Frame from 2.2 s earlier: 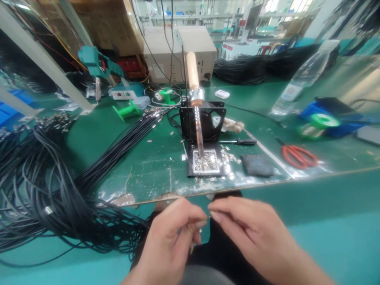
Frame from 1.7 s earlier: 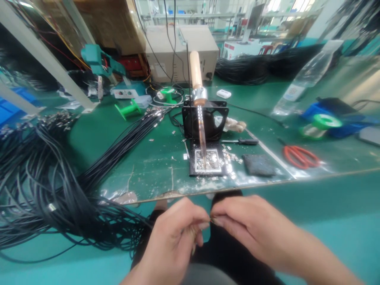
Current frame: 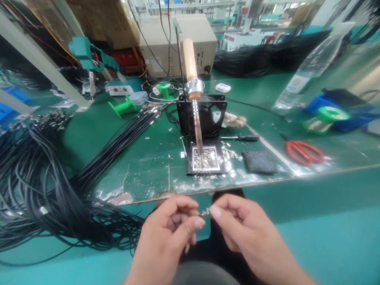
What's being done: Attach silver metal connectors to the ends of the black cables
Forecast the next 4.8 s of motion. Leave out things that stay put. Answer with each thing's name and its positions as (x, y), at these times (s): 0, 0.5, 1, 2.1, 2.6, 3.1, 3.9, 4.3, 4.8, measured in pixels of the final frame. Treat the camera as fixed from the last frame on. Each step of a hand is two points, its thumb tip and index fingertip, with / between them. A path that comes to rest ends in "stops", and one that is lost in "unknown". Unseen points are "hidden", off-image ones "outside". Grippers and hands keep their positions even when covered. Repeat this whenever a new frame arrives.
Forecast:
black cable with silver connector: (205, 212) (209, 211) (208, 208) (210, 198) (207, 185) (202, 179) (203, 175) (204, 173) (202, 172)
left hand: (203, 215)/(197, 211) (207, 209)/(208, 214) (208, 208)/(204, 216) (204, 197)/(198, 209) (203, 181)/(198, 196) (201, 173)/(195, 188) (200, 173)/(194, 187) (201, 172)/(194, 185) (200, 171)/(195, 182)

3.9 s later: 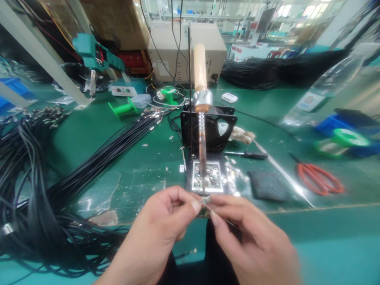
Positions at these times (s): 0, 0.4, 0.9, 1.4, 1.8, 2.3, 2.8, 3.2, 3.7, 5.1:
left hand: (202, 199)/(193, 214) (203, 197)/(194, 212) (203, 196)/(195, 209) (204, 195)/(194, 208) (204, 196)/(193, 209) (205, 199)/(193, 210) (204, 199)/(192, 209) (204, 199)/(191, 209) (205, 199)/(192, 209) (205, 193)/(191, 203)
right hand: (219, 215)/(213, 218) (219, 212)/(212, 213) (219, 212)/(212, 213) (217, 210)/(213, 212) (219, 216)/(216, 221) (217, 216)/(213, 219) (217, 216)/(214, 220) (216, 216)/(213, 220) (216, 216)/(213, 220) (216, 206)/(211, 214)

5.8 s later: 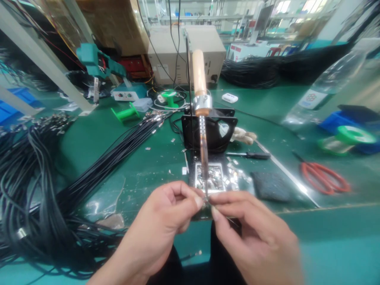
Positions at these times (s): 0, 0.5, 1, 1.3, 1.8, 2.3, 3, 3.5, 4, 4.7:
black cable with silver connector: (206, 198) (209, 205) (216, 243) (214, 261) (218, 263) (214, 259) (209, 253) (213, 259) (213, 263) (213, 263)
thin solder wire: (211, 206) (215, 214) (225, 229) (220, 238) (220, 239) (220, 239) (218, 236) hidden hidden hidden
left hand: (208, 198)/(196, 207) (209, 206)/(198, 217) (211, 244)/(204, 252) (211, 260)/(208, 263) (214, 263)/(218, 269) (204, 263)/(212, 273) (190, 263)/(213, 268) (191, 261)/(216, 276) (195, 262)/outside (196, 263)/outside
right hand: (220, 209)/(214, 217) (225, 219)/(221, 226) (229, 233)/(227, 241) (222, 250)/(222, 266) (220, 251)/(227, 271) (217, 247)/(225, 271) (214, 242)/(224, 269) (216, 248)/(213, 256) (218, 266)/(206, 278) (221, 267)/(216, 277)

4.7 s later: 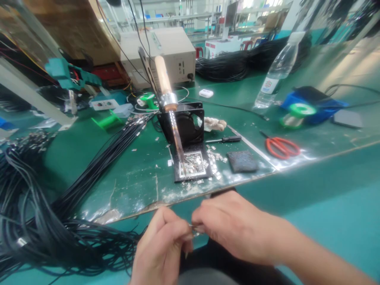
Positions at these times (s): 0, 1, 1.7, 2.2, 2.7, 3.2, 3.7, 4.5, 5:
black cable with silver connector: (195, 226) (194, 226) (195, 228) (193, 220) (193, 220) (194, 221) (195, 220) (194, 217) (193, 214)
left hand: (182, 230)/(196, 242) (177, 229)/(191, 241) (177, 228)/(191, 240) (177, 227)/(191, 235) (189, 228)/(190, 224) (189, 223)/(193, 232) (190, 220)/(194, 228) (191, 216)/(194, 222) (193, 211)/(191, 219)
right hand: (201, 227)/(199, 237) (203, 222)/(197, 230) (203, 222)/(206, 234) (197, 215)/(200, 228) (194, 215)/(203, 232) (195, 215)/(203, 233) (195, 214)/(202, 230) (194, 212)/(202, 227) (194, 208)/(202, 224)

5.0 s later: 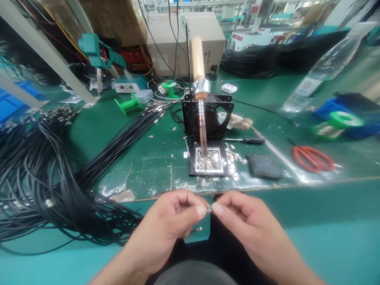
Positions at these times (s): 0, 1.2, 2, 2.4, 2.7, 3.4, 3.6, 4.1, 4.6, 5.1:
black cable with silver connector: (210, 209) (209, 189) (208, 179) (207, 177) (207, 176) (207, 173) (207, 172) (207, 170) stops
thin solder wire: hidden (218, 194) (211, 188) (210, 186) (210, 184) (209, 181) (209, 179) (209, 178) stops
left hand: (211, 206)/(207, 214) (207, 187)/(199, 199) (205, 179)/(199, 190) (205, 177)/(199, 189) (204, 176)/(198, 187) (205, 174)/(199, 184) (205, 173)/(198, 184) (205, 171)/(198, 181) (204, 170)/(198, 180) (204, 168)/(198, 179)
right hand: (212, 203)/(216, 221) (224, 197)/(222, 203) (219, 190)/(214, 195) (219, 188)/(213, 191) (216, 185)/(210, 189) (217, 183)/(211, 186) (218, 182)/(212, 186) (217, 179)/(212, 182) stops

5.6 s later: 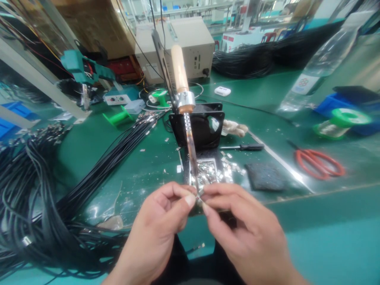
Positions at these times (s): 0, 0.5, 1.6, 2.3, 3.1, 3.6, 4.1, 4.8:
black cable with silver connector: (200, 192) (200, 191) (200, 193) (205, 230) (209, 249) (209, 247) (207, 241) (205, 217)
thin solder wire: (202, 202) (202, 201) (202, 203) (208, 218) hidden hidden hidden hidden
left hand: (198, 192)/(190, 206) (197, 192)/(191, 206) (197, 193)/(190, 207) (200, 232)/(193, 244) (206, 250)/(205, 264) (205, 251)/(204, 257) (205, 242)/(205, 247) (204, 215)/(201, 224)
right hand: (211, 204)/(206, 209) (212, 202)/(206, 209) (210, 205)/(203, 209) (211, 227)/(212, 227) (211, 241)/(217, 254) (213, 241)/(215, 251) (209, 232)/(216, 250) (207, 208)/(214, 226)

